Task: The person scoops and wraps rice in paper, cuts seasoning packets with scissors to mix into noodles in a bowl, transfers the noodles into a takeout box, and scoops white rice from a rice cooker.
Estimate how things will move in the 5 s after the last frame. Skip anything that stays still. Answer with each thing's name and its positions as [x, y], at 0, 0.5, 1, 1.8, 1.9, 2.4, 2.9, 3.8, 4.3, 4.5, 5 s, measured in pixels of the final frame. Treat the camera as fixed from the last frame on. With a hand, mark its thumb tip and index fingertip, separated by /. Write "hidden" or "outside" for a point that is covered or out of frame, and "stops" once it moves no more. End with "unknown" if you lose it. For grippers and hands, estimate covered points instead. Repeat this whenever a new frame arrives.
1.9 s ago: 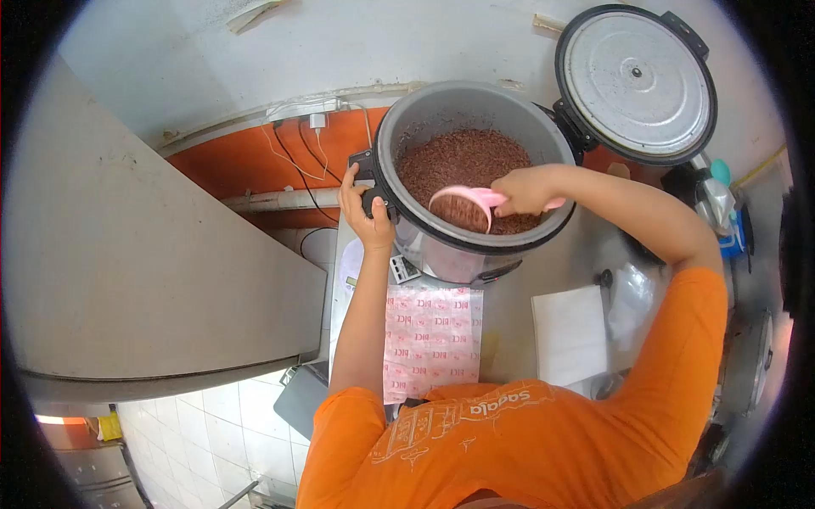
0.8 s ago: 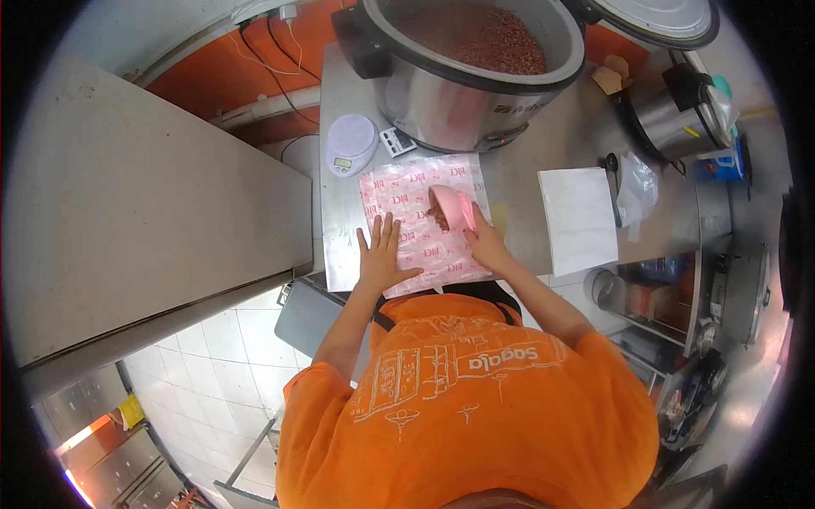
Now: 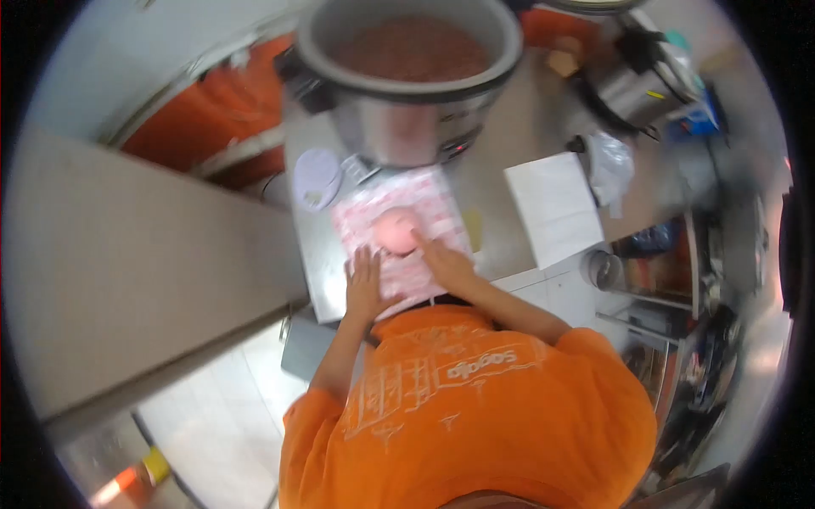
pink plastic rice scoop: [404, 234] [520, 183] stops
pink printed rice wrapper: [401, 238] [403, 242] [403, 240] [401, 246] [400, 246] [399, 245] [400, 245] [403, 261] [406, 263] [407, 264] [398, 263]
left hand: [402, 298]/[375, 255] [383, 267]/[381, 265] [407, 282]/[392, 248] [359, 278]/[360, 279] [359, 264]/[361, 269] [396, 304]/[399, 287] [396, 296]/[398, 273] [397, 289]/[396, 268] [387, 289]/[391, 267] [381, 291]/[383, 273] [375, 282]/[377, 272]
right hand: [428, 260]/[414, 234] [514, 209]/[528, 184] [441, 255]/[434, 244] [450, 262]/[445, 258] [448, 255]/[445, 254] [419, 215]/[419, 202] [417, 229]/[417, 215] [399, 271]/[383, 260] [435, 290]/[422, 271] [439, 286]/[428, 272] [429, 264]/[431, 248]

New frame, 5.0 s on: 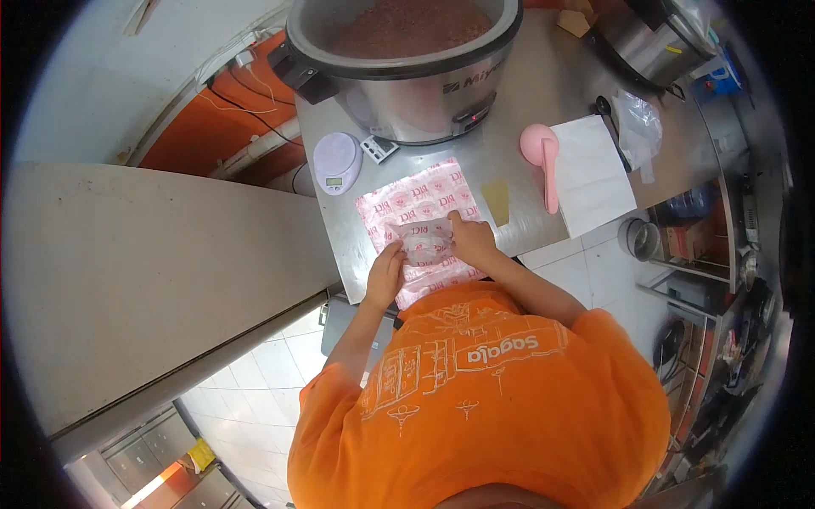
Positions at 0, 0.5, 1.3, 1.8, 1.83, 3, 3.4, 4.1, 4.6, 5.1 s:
pink plastic rice scoop: [544, 155] [544, 155] [544, 155] [544, 155] [544, 155] [544, 155] [544, 155] [544, 155] [577, 118] [451, 8]
pink printed rice wrapper: [425, 242] [426, 239] [423, 239] [423, 238] [424, 238] [434, 234] [444, 225] [494, 163] stops
left hand: [402, 262]/[402, 252] [396, 236]/[402, 216] [398, 246]/[401, 240] [400, 232]/[400, 225] [400, 233]/[401, 226] [430, 234]/[432, 223] [439, 216]/[423, 207] [447, 244]/[429, 210] [405, 162]/[357, 137] [438, 86]/[341, 76]
right hand: [455, 241]/[456, 224] [455, 235]/[453, 220] [451, 239]/[446, 228] [451, 239]/[445, 229] [451, 239]/[445, 229] [432, 248]/[442, 229] [457, 226]/[454, 209] [502, 157]/[515, 151] [575, 146]/[590, 134] outside

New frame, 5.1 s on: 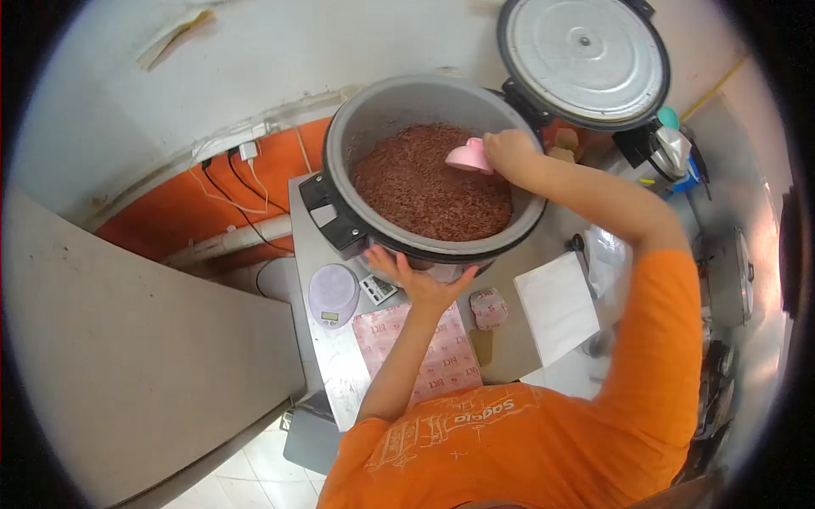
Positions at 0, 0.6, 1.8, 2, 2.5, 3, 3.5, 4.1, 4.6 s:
pink plastic rice scoop: [474, 157] [442, 206] [507, 232] [517, 266] [423, 215] [401, 219] [419, 206] [417, 224] [448, 189]
portion of red rice: hidden hidden [488, 221] [503, 246] [459, 232] [426, 222] [402, 215] [414, 201] [427, 187]
left hand: [476, 268]/[401, 256] [474, 269]/[401, 259] [389, 369]/[377, 355] [403, 376]/[391, 362] [412, 356]/[401, 341] [423, 299]/[383, 256] [417, 301]/[387, 256] [421, 300]/[387, 262] [424, 308]/[389, 264]
right hand: [492, 149]/[497, 142] [464, 204]/[470, 192] [537, 247]/[531, 264] [552, 289]/[534, 300] [452, 214]/[456, 207] [448, 228]/[421, 217] [447, 198]/[454, 205] [466, 227]/[453, 211] [484, 189]/[468, 198]

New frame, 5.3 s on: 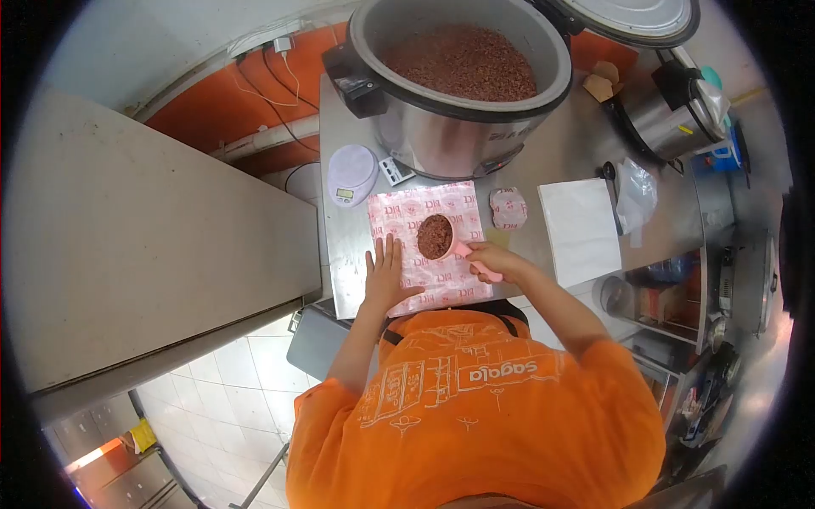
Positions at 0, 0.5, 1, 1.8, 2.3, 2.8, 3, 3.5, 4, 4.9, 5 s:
pink plastic rice scoop: [448, 244] [432, 248] [430, 249] [550, 205] [545, 210] stops
portion of red rice: [434, 237] hidden hidden [427, 245] [427, 245] [426, 245] [426, 258] stops
left hand: [421, 291]/[395, 241] [424, 291]/[386, 240] [425, 290]/[396, 245] [424, 305]/[414, 275] [415, 284]/[408, 269] [392, 296]/[407, 277] [391, 307]/[405, 291] [390, 307]/[398, 297] [363, 266]/[368, 272] [419, 300]/[429, 284] [419, 300]/[429, 284]
right hand: [467, 259]/[458, 253] [459, 280]/[440, 256] [456, 287]/[440, 259] [553, 234]/[566, 213] [463, 280]/[466, 267] [476, 279]/[473, 268] [479, 296]/[477, 282] [474, 305]/[465, 294] [473, 262]/[467, 261] [457, 227]/[458, 211] [456, 229]/[454, 213]

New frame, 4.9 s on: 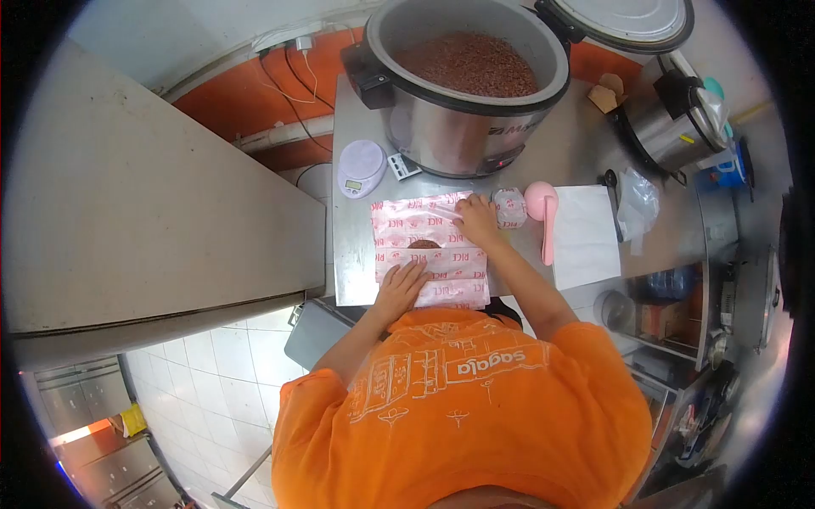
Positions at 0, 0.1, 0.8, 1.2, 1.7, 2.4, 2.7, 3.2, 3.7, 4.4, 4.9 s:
pink printed rice wrapper: [429, 242] [429, 242] [427, 248] [428, 252] [428, 262] [426, 259] [425, 255] [426, 245] [424, 256] [417, 258] [417, 258]
round rice cooker lid: [619, 18] [619, 18] [619, 18] [619, 18] [619, 18] [619, 18] [619, 18] [619, 18] [619, 18] hidden [555, 7]
left hand: [417, 290]/[428, 273] [417, 289]/[427, 273] [429, 293]/[426, 265] [428, 293]/[426, 265] [421, 284]/[416, 261] [397, 256]/[399, 245] [403, 245]/[403, 241] [414, 236]/[404, 242] [418, 244]/[416, 236] [386, 221]/[373, 209] [429, 209]/[426, 198]
right hand: [458, 222]/[459, 207] [457, 224]/[456, 208] [421, 249]/[412, 228] [416, 242]/[409, 233] [419, 281]/[413, 250] [453, 260]/[453, 249] [447, 260]/[448, 253] [429, 256]/[432, 244] [549, 153]/[552, 130] [653, 12]/[677, 9] [558, 76]/[567, 15]

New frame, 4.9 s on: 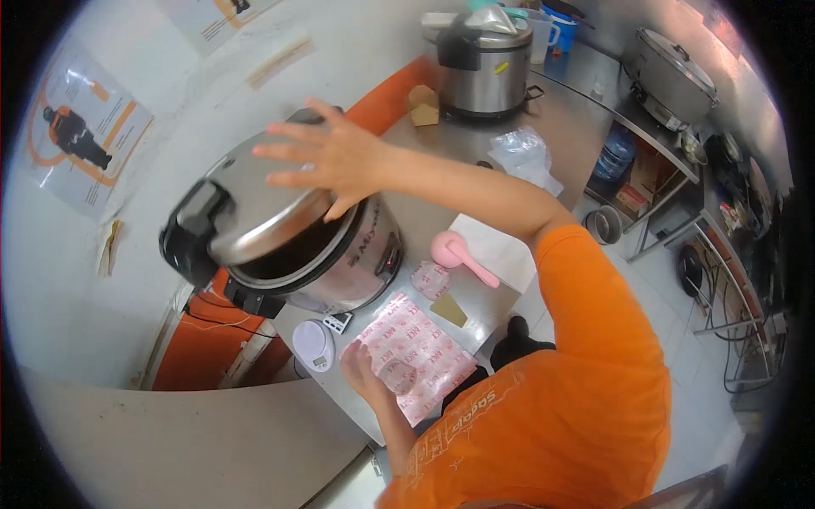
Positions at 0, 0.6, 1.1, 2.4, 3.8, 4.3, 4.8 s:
round rice cooker lid: [261, 191] [546, 138] hidden hidden hidden hidden hidden
wire strainer with noodles: hidden [741, 147] [741, 147] [748, 140] [749, 131] [758, 127] [761, 137]
left hand: [360, 352]/[353, 345] [585, 269]/[581, 263] [576, 266]/[570, 263] [664, 212]/[658, 211] [659, 222]/[652, 222] [657, 228]/[650, 228] [655, 232]/[650, 233]
right hand: [325, 211]/[275, 181] [658, 257]/[655, 262] [713, 238]/[710, 239] [743, 156]/[739, 158] [742, 150]/[740, 149] [752, 147]/[750, 146] [756, 156]/[755, 154]

